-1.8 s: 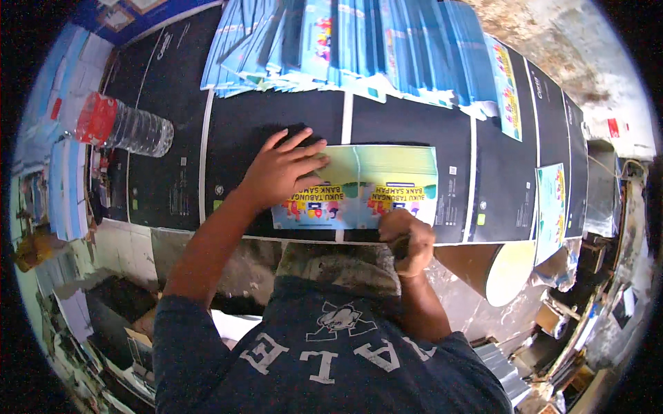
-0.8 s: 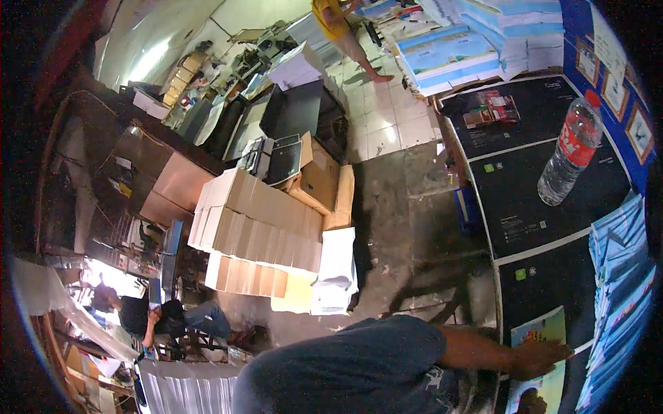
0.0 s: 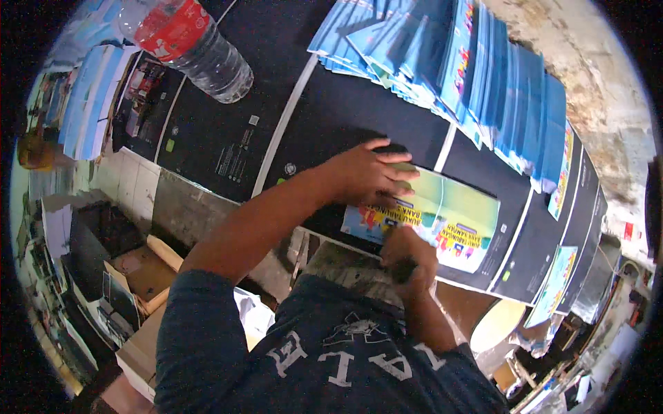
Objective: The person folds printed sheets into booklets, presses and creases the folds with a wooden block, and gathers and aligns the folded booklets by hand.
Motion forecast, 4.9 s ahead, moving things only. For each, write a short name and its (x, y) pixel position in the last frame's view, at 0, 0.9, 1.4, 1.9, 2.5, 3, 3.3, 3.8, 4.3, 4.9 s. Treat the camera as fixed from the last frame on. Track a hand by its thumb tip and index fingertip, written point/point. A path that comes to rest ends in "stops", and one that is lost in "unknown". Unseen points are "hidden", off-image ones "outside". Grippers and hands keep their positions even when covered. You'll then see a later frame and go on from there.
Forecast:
wooden block: (401, 269) (459, 294) (478, 281) (418, 257) (536, 245) stops
bunch of colorful folded booklets: (423, 214) (417, 210) (416, 203) (414, 204) (419, 209) (413, 253) (450, 220) (442, 208) (397, 244) (412, 268)
left hand: (390, 204)/(407, 196) (365, 197)/(381, 184) (367, 211)/(381, 178) (367, 201)/(380, 172) (419, 204)/(430, 165) (407, 247)/(409, 215) (419, 250)/(425, 210) (403, 240)/(406, 209) (383, 237)/(386, 225) (392, 267)/(398, 258)
right hand: (404, 245)/(390, 250) (458, 293)/(444, 287) (476, 276)/(463, 271) (423, 252)/(416, 255) (544, 235)/(537, 224) (400, 281)/(399, 263) (436, 271)/(451, 244) (438, 250)/(456, 216) outside (442, 289)/(440, 269)

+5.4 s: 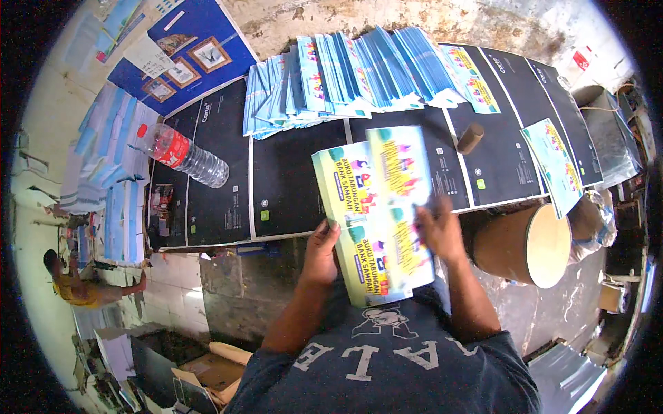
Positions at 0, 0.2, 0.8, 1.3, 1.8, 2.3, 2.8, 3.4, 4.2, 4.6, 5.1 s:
bunch of colorful folded booklets: (373, 217) (372, 217) (367, 211) (366, 209) (365, 207) (372, 209) (365, 210) (364, 209) (359, 207) (353, 208) (361, 210)
left hand: (338, 223)/(349, 212) (339, 218)/(351, 208) (330, 211)/(342, 199) (327, 209)/(340, 200) (329, 203)/(342, 193) (339, 204)/(329, 189) (348, 214)/(353, 216) (337, 221)/(331, 200) (347, 214)/(318, 186) (326, 211)/(298, 185) (330, 209)/(342, 201)
right hand: (424, 208)/(426, 197) (424, 214)/(429, 203) (395, 220)/(405, 221) (401, 215)/(408, 220) (392, 211)/(396, 224) (387, 211)/(394, 222) (385, 213)/(394, 219) (405, 216)/(406, 209) (379, 224)/(388, 210) (404, 216)/(409, 204) (377, 223)/(382, 211)

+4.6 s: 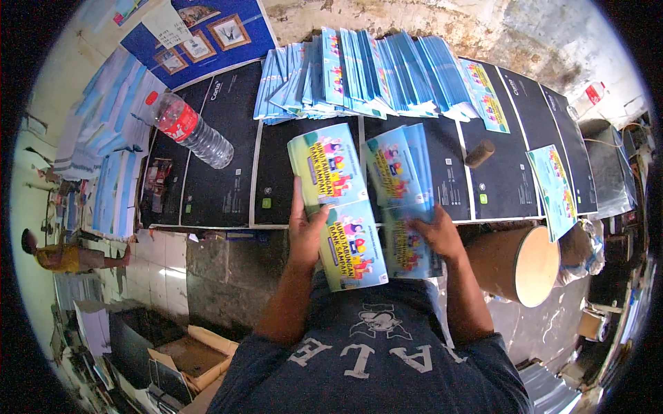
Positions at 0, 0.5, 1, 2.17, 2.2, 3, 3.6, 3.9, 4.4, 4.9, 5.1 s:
bunch of colorful folded booklets: (357, 207) (364, 209) (364, 210) (367, 206) (366, 206) (366, 205) (376, 208) (361, 205) (367, 206) stops
left hand: (331, 207)/(304, 177) (333, 205)/(346, 198) (325, 206)/(334, 208) (354, 210)/(360, 209) (356, 211)/(360, 209) (342, 204)/(348, 204) (353, 206)/(371, 211) (319, 204)/(329, 206) (330, 202)/(337, 202) (322, 211)/(319, 183) (342, 211)/(320, 178)
right hand: (406, 220)/(411, 209) (381, 224)/(385, 212) (408, 219)/(409, 213) (380, 224)/(386, 212) (380, 224)/(387, 214) (389, 220)/(393, 213) (391, 220)/(394, 213) (405, 215)/(405, 212) (402, 218)/(403, 215) (401, 226)/(429, 186) (397, 229)/(405, 195)

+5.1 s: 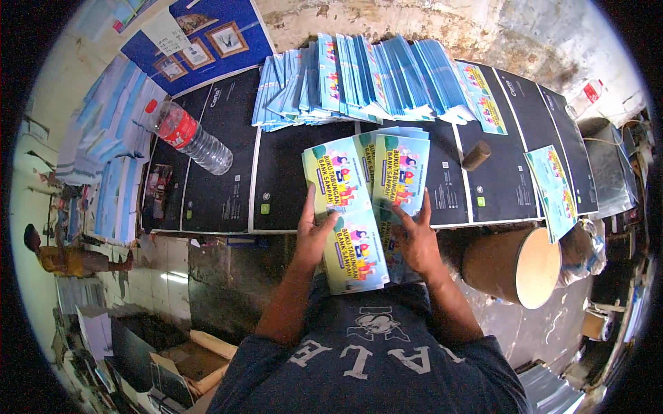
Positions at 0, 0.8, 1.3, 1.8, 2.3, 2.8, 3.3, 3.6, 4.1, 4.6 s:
bunch of colorful folded booklets: (363, 210) (361, 210) (360, 211) (361, 201) (366, 207) (375, 202) (357, 201) (369, 202) (367, 202) (350, 206)
left hand: (337, 216)/(316, 183) (342, 208)/(317, 176) (333, 204)/(308, 174) (312, 192)/(297, 169) (357, 207)/(329, 177) (354, 192)/(359, 187) (320, 195)/(329, 194) (350, 196)/(356, 194) (351, 201)/(336, 173) (321, 205)/(304, 174)
right hand: (393, 233)/(401, 199) (387, 222)/(400, 211) (393, 218)/(402, 210) (397, 214)/(402, 206) (401, 212)/(399, 194) (401, 203)/(406, 188) (405, 202)/(407, 187) (402, 207)/(409, 184) (402, 213)/(407, 191) (379, 221)/(382, 206)

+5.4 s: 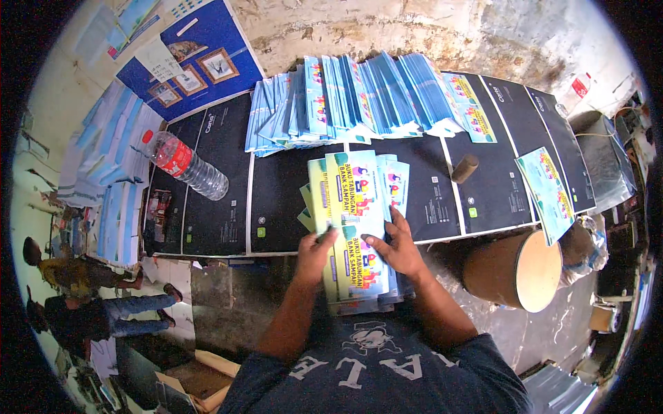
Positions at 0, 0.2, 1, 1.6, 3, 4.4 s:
bunch of colorful folded booklets: (355, 230) (345, 228) (341, 227) (334, 228) (354, 230) (352, 228)
left hand: (331, 231)/(337, 230) (308, 225)/(316, 226) (305, 230)/(312, 226) (300, 224)/(305, 220) (316, 221)/(325, 212) (328, 223)/(332, 221)

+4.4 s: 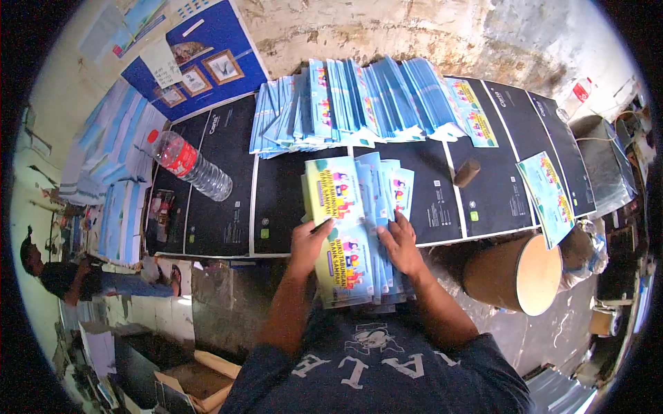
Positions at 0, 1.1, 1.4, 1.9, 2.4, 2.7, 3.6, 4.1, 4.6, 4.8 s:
left hand: (332, 225)/(336, 223) (293, 223)/(283, 201) (318, 222)/(298, 194) (345, 227)/(349, 223) (257, 218)/(265, 211) (314, 229)/(304, 208) (298, 217)/(308, 222) (315, 226)/(310, 206) (344, 225)/(343, 220) (343, 225)/(344, 224)

